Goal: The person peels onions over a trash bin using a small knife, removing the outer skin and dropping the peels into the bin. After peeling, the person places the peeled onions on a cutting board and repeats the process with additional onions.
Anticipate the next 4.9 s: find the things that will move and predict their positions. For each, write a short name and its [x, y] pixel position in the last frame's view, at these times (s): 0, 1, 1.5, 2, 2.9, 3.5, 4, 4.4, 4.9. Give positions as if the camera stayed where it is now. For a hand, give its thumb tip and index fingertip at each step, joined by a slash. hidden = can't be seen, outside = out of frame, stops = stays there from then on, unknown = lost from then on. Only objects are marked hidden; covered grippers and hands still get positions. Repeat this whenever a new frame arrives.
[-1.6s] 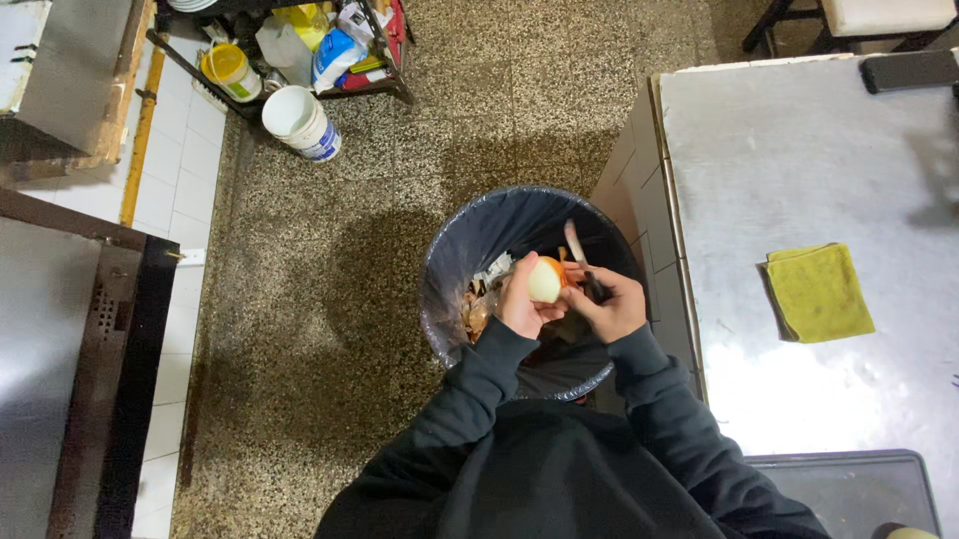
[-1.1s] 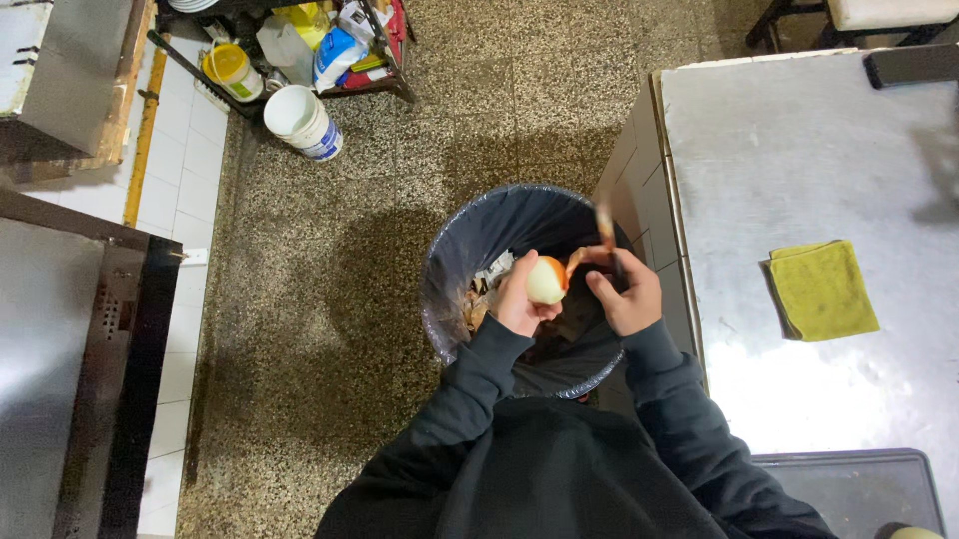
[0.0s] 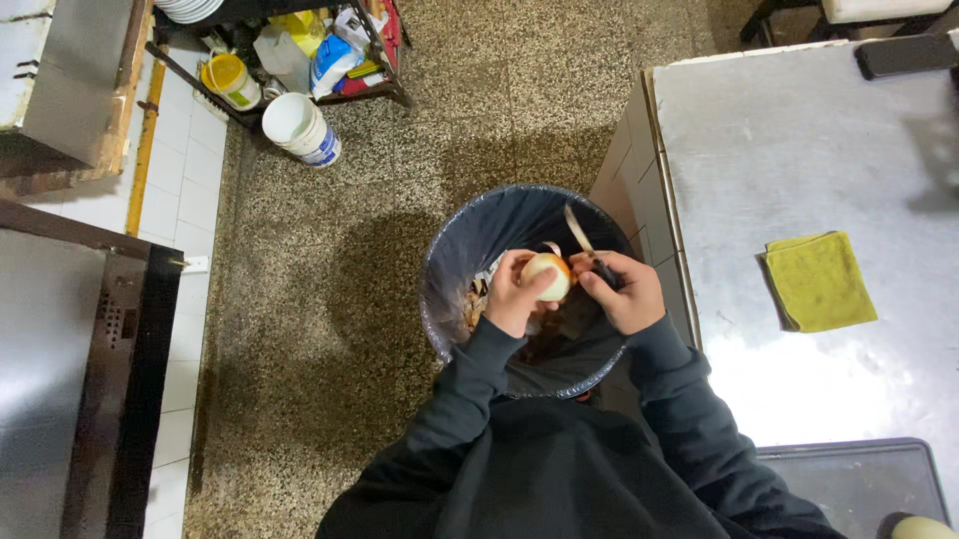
small pale onion: [547, 277] [566, 277] [572, 273] [562, 275] [553, 279] [549, 272] [555, 267] stops
small black-handled paring knife: [590, 253] [589, 247] [598, 245] [600, 253] [577, 252] [576, 252] [579, 250] [583, 248] [571, 252]
left hand: [555, 266]/[537, 255] [546, 288]/[556, 247] [534, 258]/[530, 237] [569, 286]/[552, 249] [549, 273]/[556, 251] [538, 258]/[545, 244] [548, 254]/[555, 245] [529, 249]/[542, 240] [533, 245]/[542, 237]
right hand: [577, 271]/[577, 267] [581, 276]/[582, 251] [587, 273]/[582, 244] [563, 300]/[588, 259] [553, 311]/[568, 261] [548, 297]/[568, 255] [547, 295]/[581, 272] [550, 285]/[571, 254] [571, 270]/[570, 270]

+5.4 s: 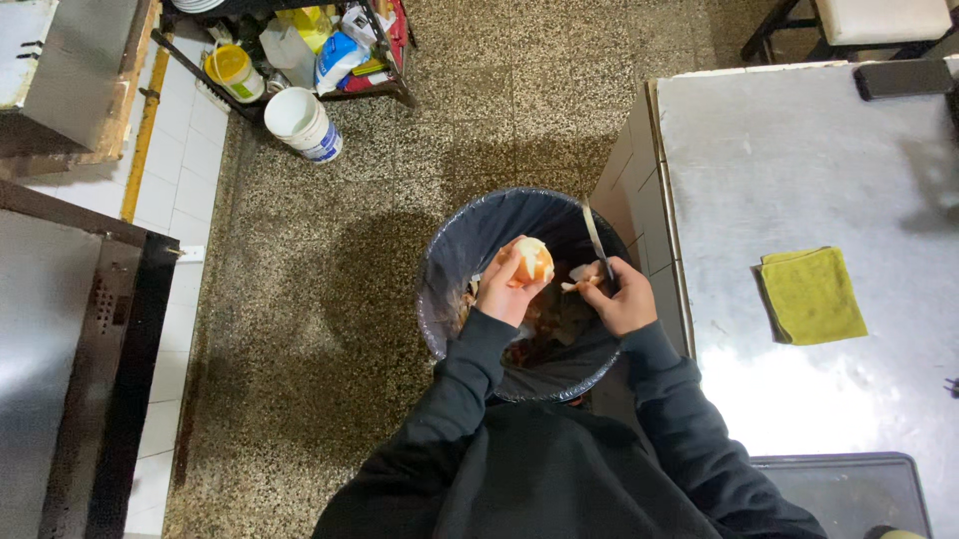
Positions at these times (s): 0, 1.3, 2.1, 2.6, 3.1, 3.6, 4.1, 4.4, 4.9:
small pale onion: [532, 262] [550, 279] [549, 278] [538, 273] [547, 276] [546, 275] [548, 274] [552, 277] [524, 271]
small black-handled paring knife: [601, 255] [582, 252] [581, 262] [591, 266] [574, 255] [578, 254] [592, 247] [601, 241] [597, 255]
left hand: [518, 248]/[523, 238] [561, 307]/[557, 253] [564, 307]/[558, 255] [546, 292]/[538, 247] [553, 297]/[543, 254] [557, 298]/[539, 250] [564, 288]/[541, 248] [559, 294]/[549, 245] [529, 290]/[518, 247]
right hand: [583, 285]/[590, 275] [555, 300]/[573, 275] [565, 285]/[575, 280] [571, 294]/[581, 280] [550, 300]/[571, 270] [555, 300]/[576, 267] [564, 275]/[572, 264] [578, 266]/[582, 267] [576, 289]/[591, 283]

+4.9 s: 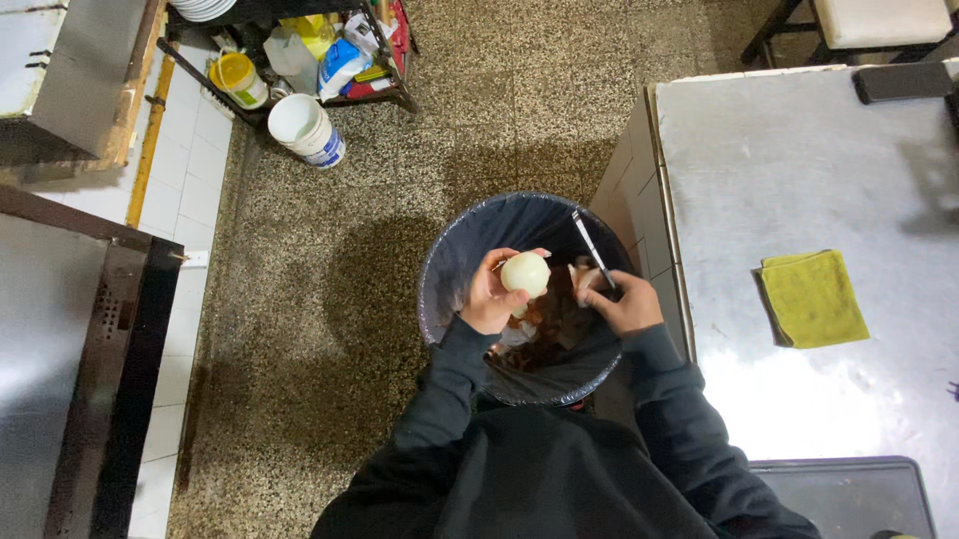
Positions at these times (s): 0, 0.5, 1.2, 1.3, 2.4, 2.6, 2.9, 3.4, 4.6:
small pale onion: [524, 275] [533, 272] [582, 289] [586, 290] [593, 314] [594, 306] [601, 293] [591, 288] [580, 289]
small black-handled paring knife: [598, 259] [593, 257] [617, 262] [620, 263] [615, 303] [612, 292] [621, 279] [608, 271] [599, 274]
left hand: [529, 294]/[518, 252] [523, 269]/[519, 252] [503, 282]/[518, 248] [538, 286]/[533, 263] [582, 292]/[578, 284] [574, 285]/[572, 287] [510, 279]/[527, 263] [573, 278]/[578, 266] [541, 267]/[538, 276]
right hand: [577, 293]/[592, 288] [578, 286]/[592, 266] [576, 312]/[594, 264] [579, 313]/[597, 268] [588, 330]/[598, 287] [590, 325]/[602, 281] [595, 313]/[612, 268] [586, 307]/[599, 262] [579, 306]/[587, 263]

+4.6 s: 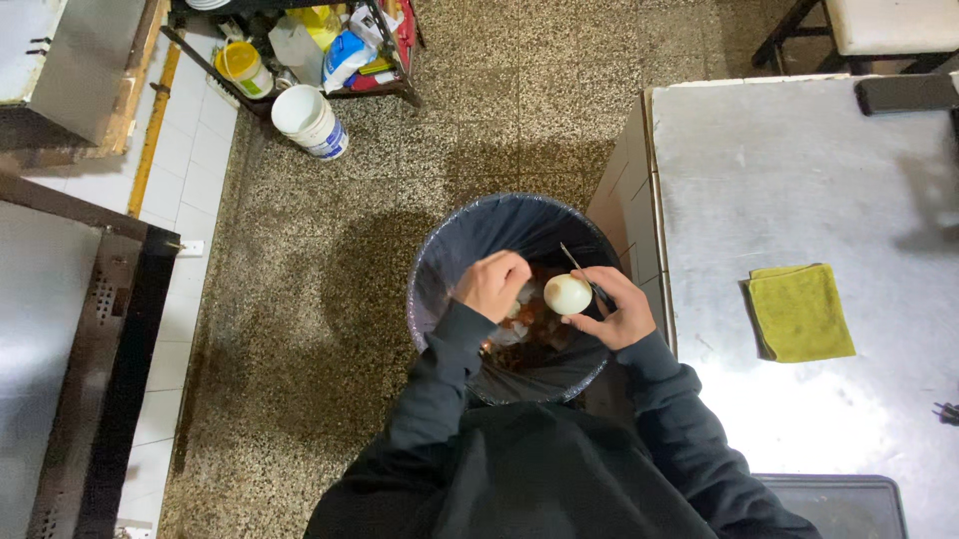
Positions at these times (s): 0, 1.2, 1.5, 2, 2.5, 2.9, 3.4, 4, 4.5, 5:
small pale onion: [566, 293] [547, 299] [537, 305] [533, 304] [765, 476] [846, 503] [862, 509] [891, 531] stops
small black-handled paring knife: [586, 279] [615, 275] [612, 279] [612, 368] outside outside outside outside outside outside
left hand: [528, 269]/[526, 278] [535, 323]/[531, 261] [525, 329]/[529, 274] [538, 322]/[537, 282] [743, 490]/[773, 443] [807, 499]/[862, 487] [800, 495]/[878, 499] [803, 517]/[836, 519] [800, 503]/[835, 502] outside
right hand: [564, 310]/[574, 267] [577, 297]/[586, 296] [582, 314]/[588, 288] [582, 373]/[589, 386] outside outside outside outside outside outside

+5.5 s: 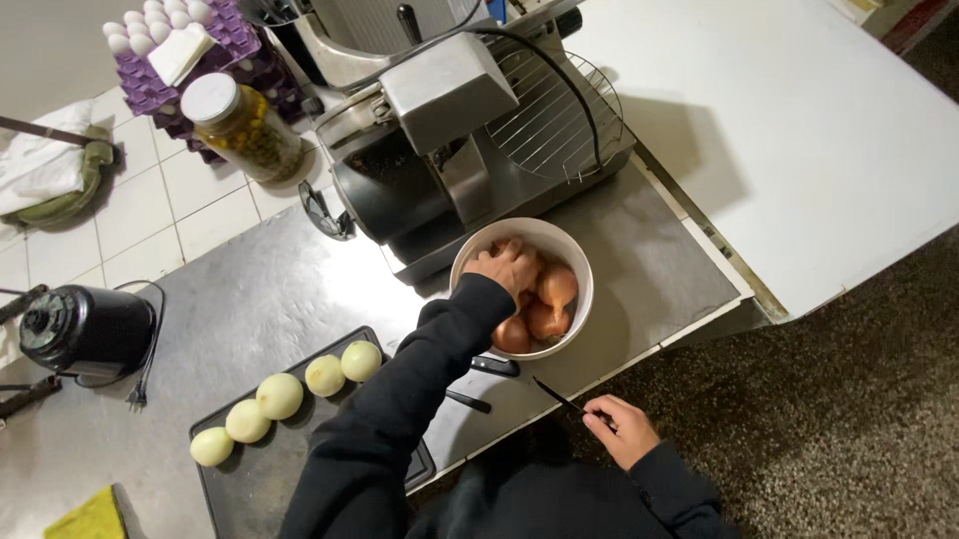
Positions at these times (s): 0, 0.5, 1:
large brown-skinned onion: [518, 260] [516, 271] [427, 329]
left hand: [522, 298]/[532, 248] [534, 272]/[536, 267] [459, 363]/[413, 299]
right hand: [587, 414]/[584, 419] [568, 410]/[565, 412] [567, 409]/[560, 409]

